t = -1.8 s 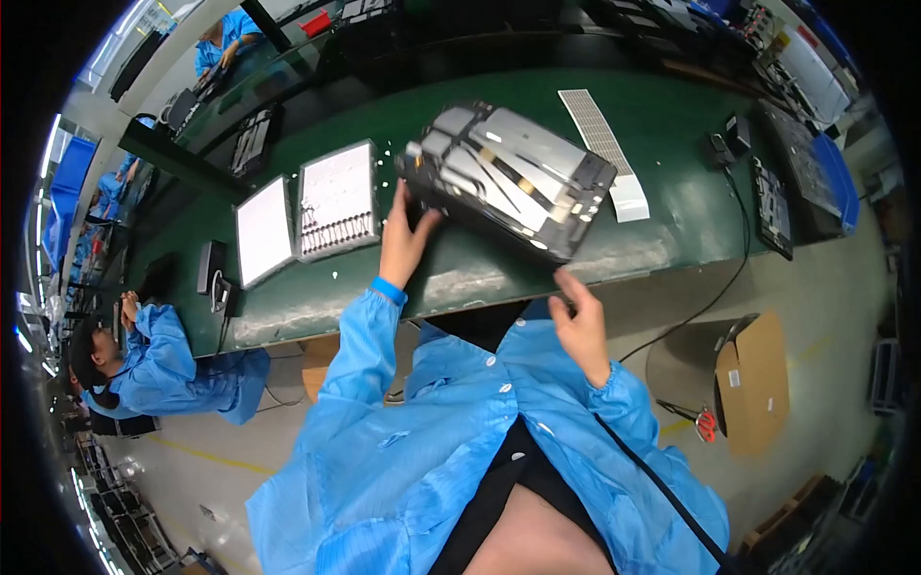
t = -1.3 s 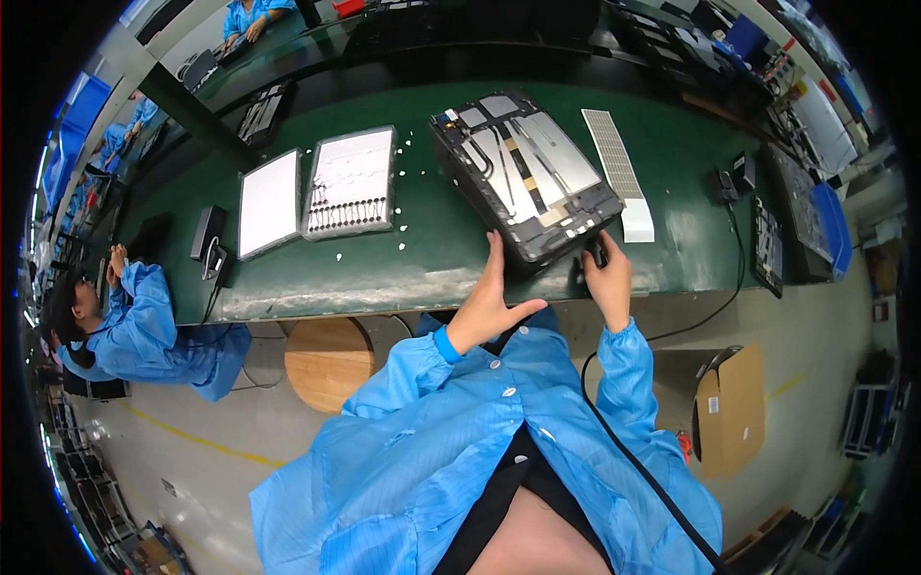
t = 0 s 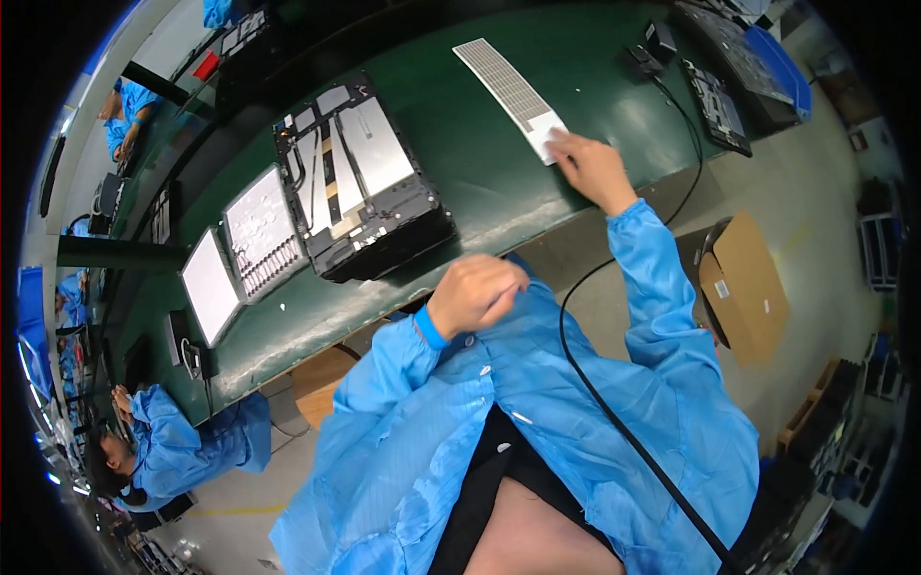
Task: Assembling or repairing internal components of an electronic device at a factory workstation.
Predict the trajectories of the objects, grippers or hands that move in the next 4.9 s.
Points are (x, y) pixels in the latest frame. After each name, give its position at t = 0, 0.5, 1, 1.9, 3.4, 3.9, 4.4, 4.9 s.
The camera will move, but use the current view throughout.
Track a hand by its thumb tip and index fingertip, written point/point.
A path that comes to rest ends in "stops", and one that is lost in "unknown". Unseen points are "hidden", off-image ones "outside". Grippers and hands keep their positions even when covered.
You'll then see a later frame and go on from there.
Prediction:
white sheet of gray stickers: (515, 98) (506, 126) (476, 143) (465, 149) (457, 145) stops
black tweezers: (525, 192) (584, 166) (522, 155) (488, 147) (293, 77) (290, 82) (374, 29) (497, 156)
left hand: (510, 288)/(512, 289) (520, 231)/(524, 203) (511, 242)/(515, 210) (513, 242)/(511, 207) (281, 152)/(272, 133) (291, 138)/(289, 120) (287, 139)/(296, 119) (505, 249)/(506, 214)
right hand: (559, 151)/(552, 139) (629, 126)/(587, 116) (557, 115)/(525, 151) (494, 151)/(488, 148) (305, 75)/(319, 80) (308, 77)/(324, 83) (374, 20)/(373, 27) (487, 157)/(489, 158)

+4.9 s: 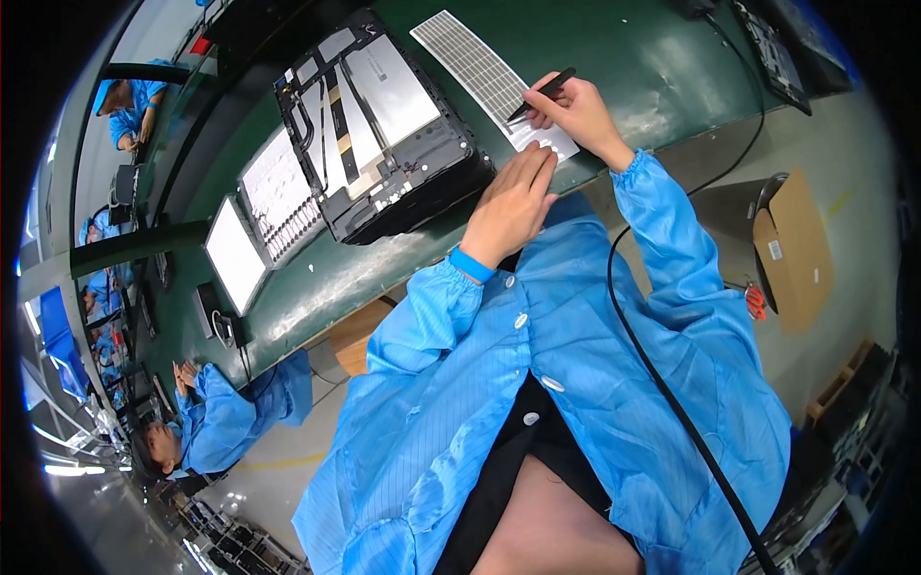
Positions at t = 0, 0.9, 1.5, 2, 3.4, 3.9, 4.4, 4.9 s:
black tweezers: (541, 95) outside outside outside (274, 164) (263, 165) stops
left hand: (551, 196)/(551, 157) (473, 190)/(503, 157) (335, 55)/(346, 37) (349, 51)/(353, 28) (276, 181)/(275, 183) (256, 184)/(261, 181) (268, 183)/(263, 183) (281, 201)/(276, 197)
right hand: (526, 94)/(528, 95) outside outside outside (278, 168)/(271, 162) (265, 159)/(259, 166) (267, 162)/(259, 168) (271, 153)/(264, 162)

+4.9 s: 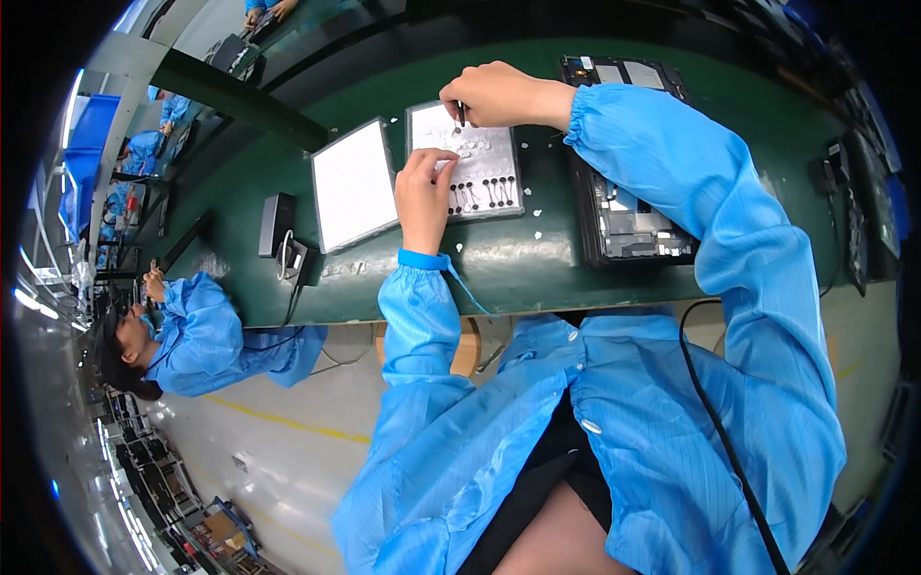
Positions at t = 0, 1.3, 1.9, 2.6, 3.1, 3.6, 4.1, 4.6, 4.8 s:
black and silver device chassis: (633, 180) (633, 180) (633, 180) (633, 180) (633, 180) (681, 156) (602, 25) (600, 56) (600, 56)
black tweezers: (460, 112) (688, 56) (676, 65) (646, 60) (646, 62) (720, 156) (647, 13) (629, 38) (715, 82)
tiny wired component: (456, 128) (657, 59) (654, 86) (642, 84) (642, 82) hidden hidden hidden hidden
left hand: (452, 160)/(448, 154) (649, 55)/(646, 48) (656, 91)/(648, 85) (651, 85)/(646, 77) (650, 84)/(637, 77) (595, 106)/(578, 65) (713, 454)/(736, 416) (784, 538)/(829, 524) (716, 550)/(753, 519)
right hand: (473, 109)/(459, 112) (656, 61)/(668, 50) (657, 74)/(659, 51) (637, 82)/(636, 51) (641, 82)/(642, 56) (696, 154)/(712, 144) (623, 10)/(630, 6) (607, 34)/(607, 27) (706, 74)/(688, 65)

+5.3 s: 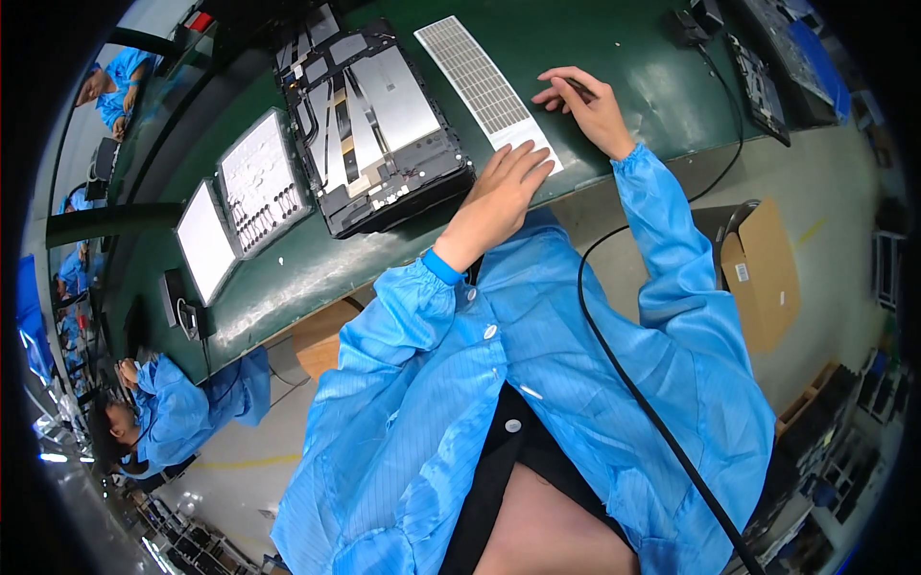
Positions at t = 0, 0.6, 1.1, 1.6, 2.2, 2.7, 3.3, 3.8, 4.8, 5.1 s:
white sheet of gray stickers: (486, 89) (527, 130) (528, 144) (534, 134) (491, 93) (481, 98) stops
black tweezers: (578, 89) (574, 164) (583, 182) (592, 166) (569, 75) (559, 87) (528, 10) (340, 23) (531, 0) (558, 86)
left hand: (527, 186)/(550, 164) (544, 205)/(540, 158) (535, 207)/(531, 186) (531, 196)/(531, 173) (535, 179)/(537, 152) (538, 182)/(539, 155) (523, 219)/(543, 196) (290, 92)/(285, 74) (365, 136)/(381, 101) (537, 189)/(559, 159)
right hand: (546, 88)/(538, 84) (555, 194)/(551, 159) (554, 200)/(558, 178) (561, 169)/(564, 147) (544, 78)/(534, 76) (541, 88)/(541, 89) (506, 6)/(492, 12) (316, 29)/(331, 30) outside/(504, 3) (545, 80)/(544, 82)

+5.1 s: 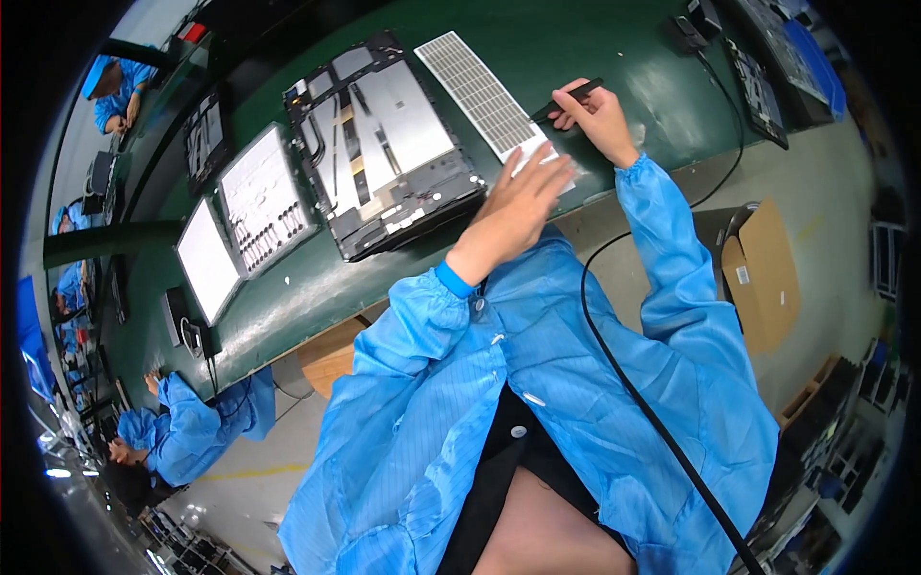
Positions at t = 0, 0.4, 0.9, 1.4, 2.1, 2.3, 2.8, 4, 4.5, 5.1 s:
black tweezers: (567, 99) (565, 106) (551, 44) (409, 13) (413, 14) (409, 11) outside (255, 170) (253, 175) (240, 174)
tiny wired component: hidden hidden hidden hidden hidden hidden hidden (258, 191) (255, 194) (231, 198)
left hand: (549, 204)/(570, 174) (547, 201)/(564, 172) (562, 238)/(587, 204) (348, 71)/(353, 57) (362, 70)/(366, 60) (365, 71)/(368, 60) (292, 122)/(287, 94) (256, 197)/(249, 196) (255, 198)/(254, 197) (226, 205)/(229, 205)
right hand: (555, 94)/(553, 95) (551, 103)/(553, 106) (540, 36)/(529, 42) (393, 8)/(401, 17) (393, 12)/(403, 19) (387, 14)/(397, 16) outside (262, 189)/(256, 181) (258, 196)/(253, 185) (235, 192)/(230, 185)

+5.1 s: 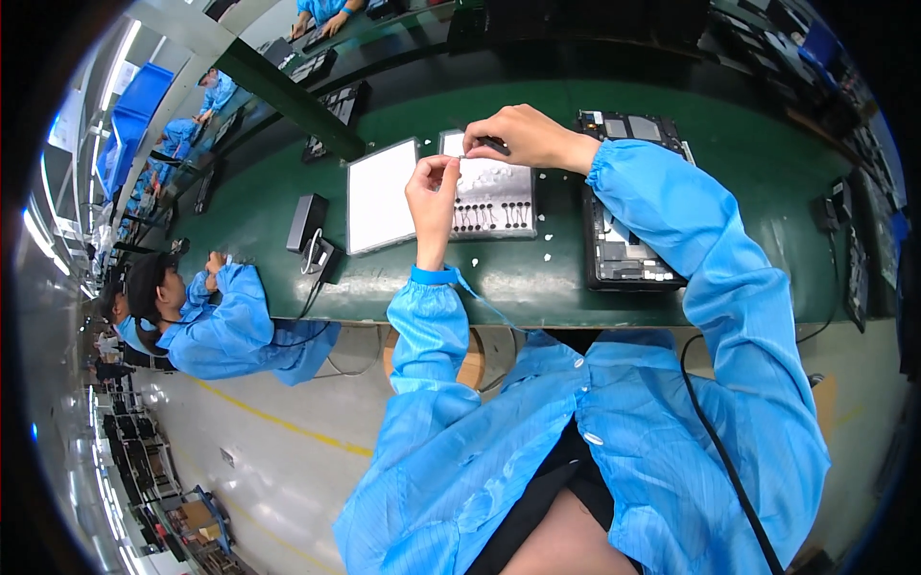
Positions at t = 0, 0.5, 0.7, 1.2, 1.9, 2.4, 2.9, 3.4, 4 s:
black and silver device chassis: (630, 216) (630, 216) (630, 216) (630, 216) (630, 216) (630, 216) (617, 111) (600, 87) (600, 87)
black tweezers: (489, 144) (630, 111) (686, 115) (673, 132) (653, 128) (698, 158) (688, 94) (647, 74) (735, 239)
tiny wired component: (463, 157) (598, 117) (638, 129) (647, 138) (637, 140) hidden hidden hidden hidden
left hand: (454, 160)/(453, 162) (582, 121)/(581, 117) (629, 132)/(624, 129) (644, 142)/(633, 137) (642, 143)/(634, 136) (631, 121)/(625, 103) (554, 183)/(534, 143) (594, 281)/(598, 262) (703, 312)/(719, 293)
right hand: (475, 154)/(472, 146) (609, 118)/(603, 118) (657, 124)/(664, 106) (652, 128)/(658, 115) (639, 136)/(641, 115) (672, 156)/(693, 144) (655, 90)/(672, 78) (636, 71)/(639, 67) (729, 234)/(723, 232)

